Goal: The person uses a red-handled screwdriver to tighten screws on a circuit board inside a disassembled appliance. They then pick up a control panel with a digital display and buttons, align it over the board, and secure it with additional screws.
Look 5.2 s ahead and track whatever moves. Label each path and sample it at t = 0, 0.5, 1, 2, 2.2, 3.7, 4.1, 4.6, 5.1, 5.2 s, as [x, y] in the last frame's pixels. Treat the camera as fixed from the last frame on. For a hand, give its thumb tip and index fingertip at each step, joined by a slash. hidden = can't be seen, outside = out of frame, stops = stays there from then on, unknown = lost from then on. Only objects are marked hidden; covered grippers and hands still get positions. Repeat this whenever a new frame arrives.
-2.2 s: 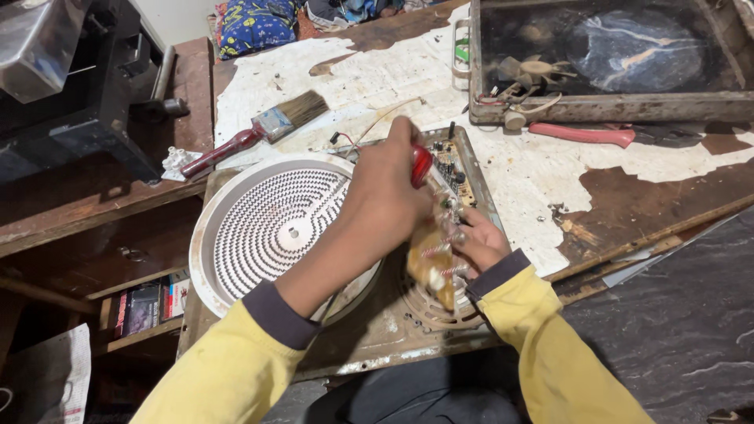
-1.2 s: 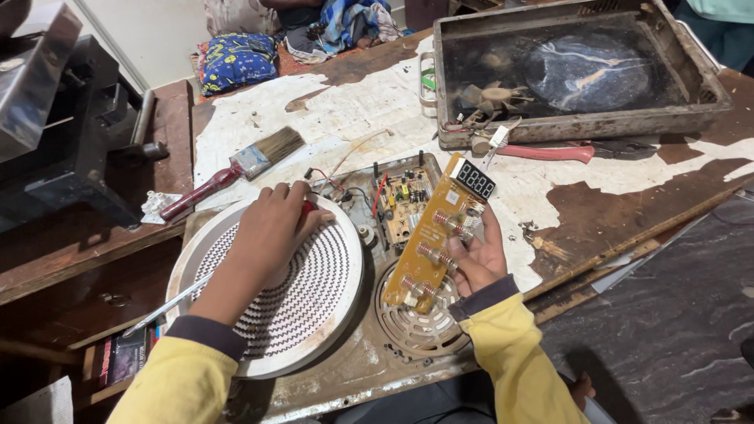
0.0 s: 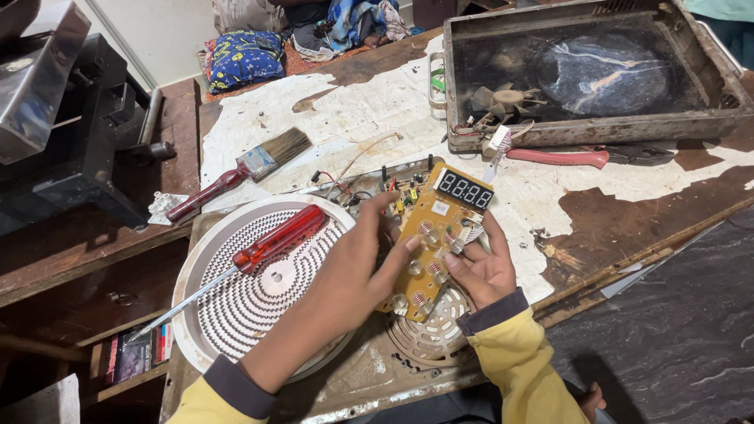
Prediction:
control panel board with digital display: [432, 241] [449, 229] [470, 238] [484, 232] [482, 231] [438, 311] [464, 314] [471, 321] [477, 330] [476, 329]
left hand: [404, 244]/[393, 203] [464, 282]/[485, 251] [455, 295]/[449, 266] [483, 269]/[476, 217] [478, 276]/[482, 228] [402, 302]/[385, 269] [423, 306]/[408, 269] [433, 314]/[408, 275] [445, 307]/[410, 267] [442, 307]/[403, 264]
right hand: [450, 259]/[478, 208] [497, 242]/[449, 209] [522, 237]/[465, 210] [552, 241]/[472, 222] [548, 238]/[478, 219] [478, 266]/[461, 234] [493, 275]/[481, 252] [518, 270]/[484, 249] [508, 265]/[507, 223] [507, 266]/[512, 221]

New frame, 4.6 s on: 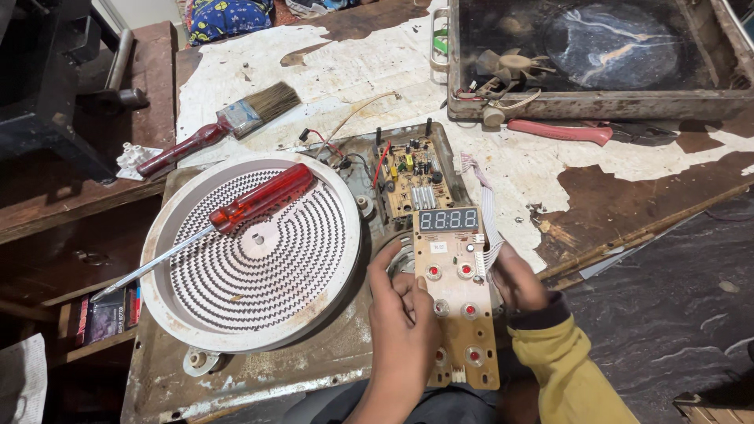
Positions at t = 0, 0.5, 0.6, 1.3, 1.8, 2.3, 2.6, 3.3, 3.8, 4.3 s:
control panel board with digital display: [456, 294] [462, 304] [461, 303] [441, 276] [439, 274] [447, 265] [449, 262] [451, 262] [451, 260] [454, 256]
left hand: [419, 286]/[397, 246] [433, 280]/[399, 238] [429, 279]/[391, 234] [403, 259]/[365, 217] [402, 257]/[368, 222] [413, 252]/[386, 220] [419, 251]/[386, 223] [418, 250]/[393, 222] [419, 250]/[393, 222] [425, 250]/[389, 219]
right hand: [506, 246]/[474, 225] [498, 241]/[500, 198] [496, 242]/[505, 197] [477, 260]/[468, 229] [478, 273]/[481, 217] [466, 285]/[468, 225] [464, 279]/[469, 221] [458, 276]/[472, 217] [466, 281]/[473, 217] [465, 275]/[473, 213]

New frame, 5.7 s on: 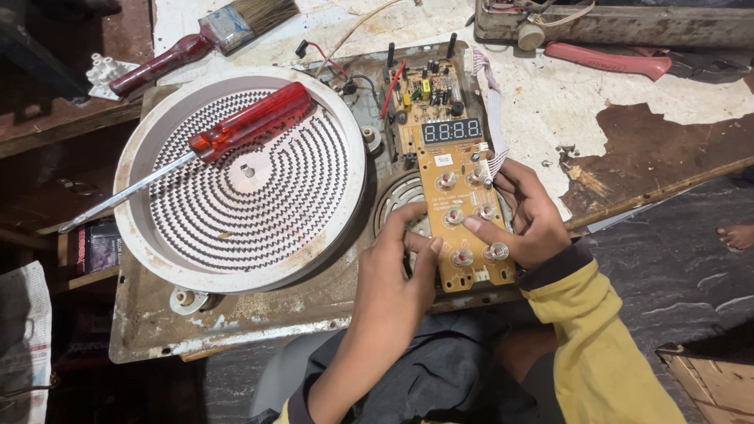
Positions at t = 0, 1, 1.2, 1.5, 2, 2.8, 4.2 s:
red-handled screwdriver: [220, 139] [220, 139] [220, 139] [220, 139] [220, 139] [268, 117] [281, 119]
control panel board with digital display: [465, 204] [462, 205] [463, 207] [464, 250] [463, 256] [456, 215] [456, 215]
left hand: [435, 245]/[424, 207] [434, 246]/[422, 198] [445, 214]/[445, 164] [520, 161]/[550, 125] [571, 143]/[605, 114] [254, 159]/[250, 92] [249, 163]/[266, 71]
right hand: [473, 225]/[492, 159] [467, 226]/[486, 161] [467, 230]/[486, 164] [470, 233]/[485, 171] [462, 232]/[480, 169] [543, 190]/[531, 187] [546, 156]/[554, 152]

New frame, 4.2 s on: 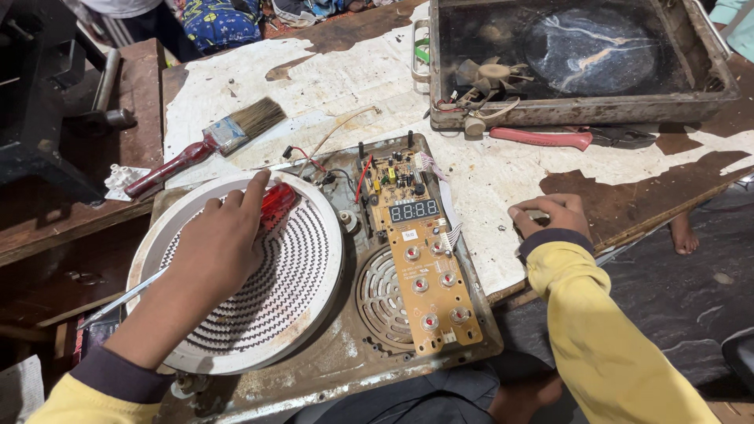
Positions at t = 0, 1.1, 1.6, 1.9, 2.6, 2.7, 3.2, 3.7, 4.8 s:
red-handled screwdriver: [271, 210] [371, 59] [424, 136] [409, 137] [411, 146] [412, 145] [423, 158] [421, 178] [352, 191]
small metal screw: hidden hidden [522, 217] [522, 215] [520, 216] [519, 217] [526, 214] [530, 213] [503, 194]
left hand: [243, 246]/[258, 169] outside [425, 100]/[347, 57] [411, 99]/[331, 68] [411, 113]/[330, 81] [412, 119]/[333, 86] [428, 132]/[340, 98] [440, 153]/[354, 128] [400, 155]/[285, 134]
right hand: [512, 215]/[519, 211] [513, 219]/[517, 210] [515, 217]/[513, 208] [519, 215]/[512, 210] [523, 210]/[512, 211] [523, 210]/[512, 213] [533, 205]/[520, 221] [539, 205]/[531, 210] [525, 174]/[504, 190]

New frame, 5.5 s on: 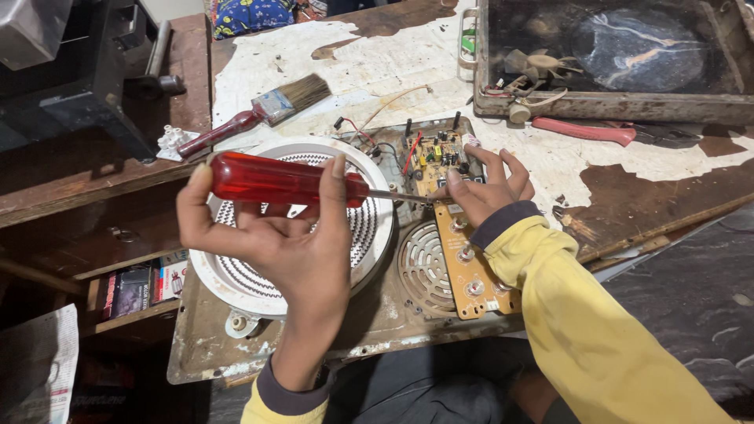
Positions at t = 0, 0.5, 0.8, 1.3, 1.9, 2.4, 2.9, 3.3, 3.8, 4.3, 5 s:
red-handled screwdriver: [312, 186] [330, 183] [346, 158] [407, 83] [470, 101] [473, 104] [457, 91] [448, 97] [453, 102] [468, 104] [458, 102]
left hand: [325, 163]/[213, 166] [358, 166]/[256, 164] [377, 152]/[272, 125] [440, 80]/[372, 5] [495, 11]/outside [526, 11]/outside outside/[454, 4] [452, 6]/[436, 51] [466, 11]/[448, 48] [477, 10]/[467, 35] outside/[456, 24]
right hand: [444, 186]/[438, 199] [445, 188]/[438, 200] [449, 185]/[438, 196] [495, 166]/[474, 161] [498, 286]/[515, 247] [482, 313]/[503, 272] [483, 319]/[504, 272] [475, 325]/[500, 274] [475, 326]/[498, 275] [472, 324]/[498, 276] [477, 324]/[499, 281]

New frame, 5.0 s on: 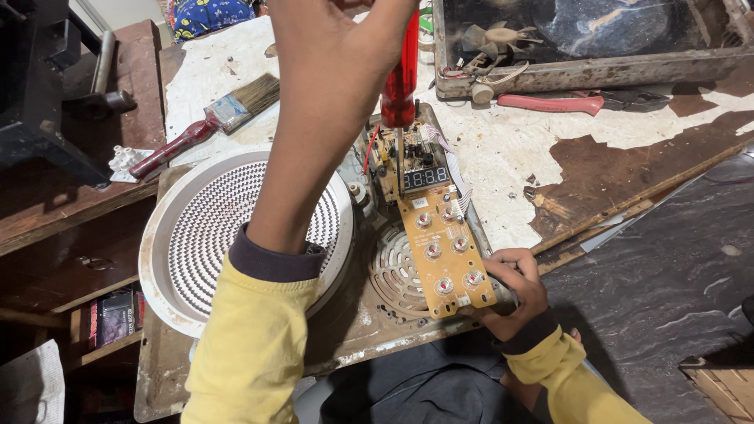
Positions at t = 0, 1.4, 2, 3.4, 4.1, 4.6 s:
red-handled screwdriver: [399, 88] [397, 87] [398, 88] [383, 86] [397, 77] [398, 78]
left hand: outside/[384, 3] outside outside outside outside outside
right hand: [463, 311]/[480, 265] [458, 302]/[478, 260] [451, 302]/[476, 261] [467, 307]/[465, 255] [468, 305]/[470, 255] [466, 305]/[472, 256]

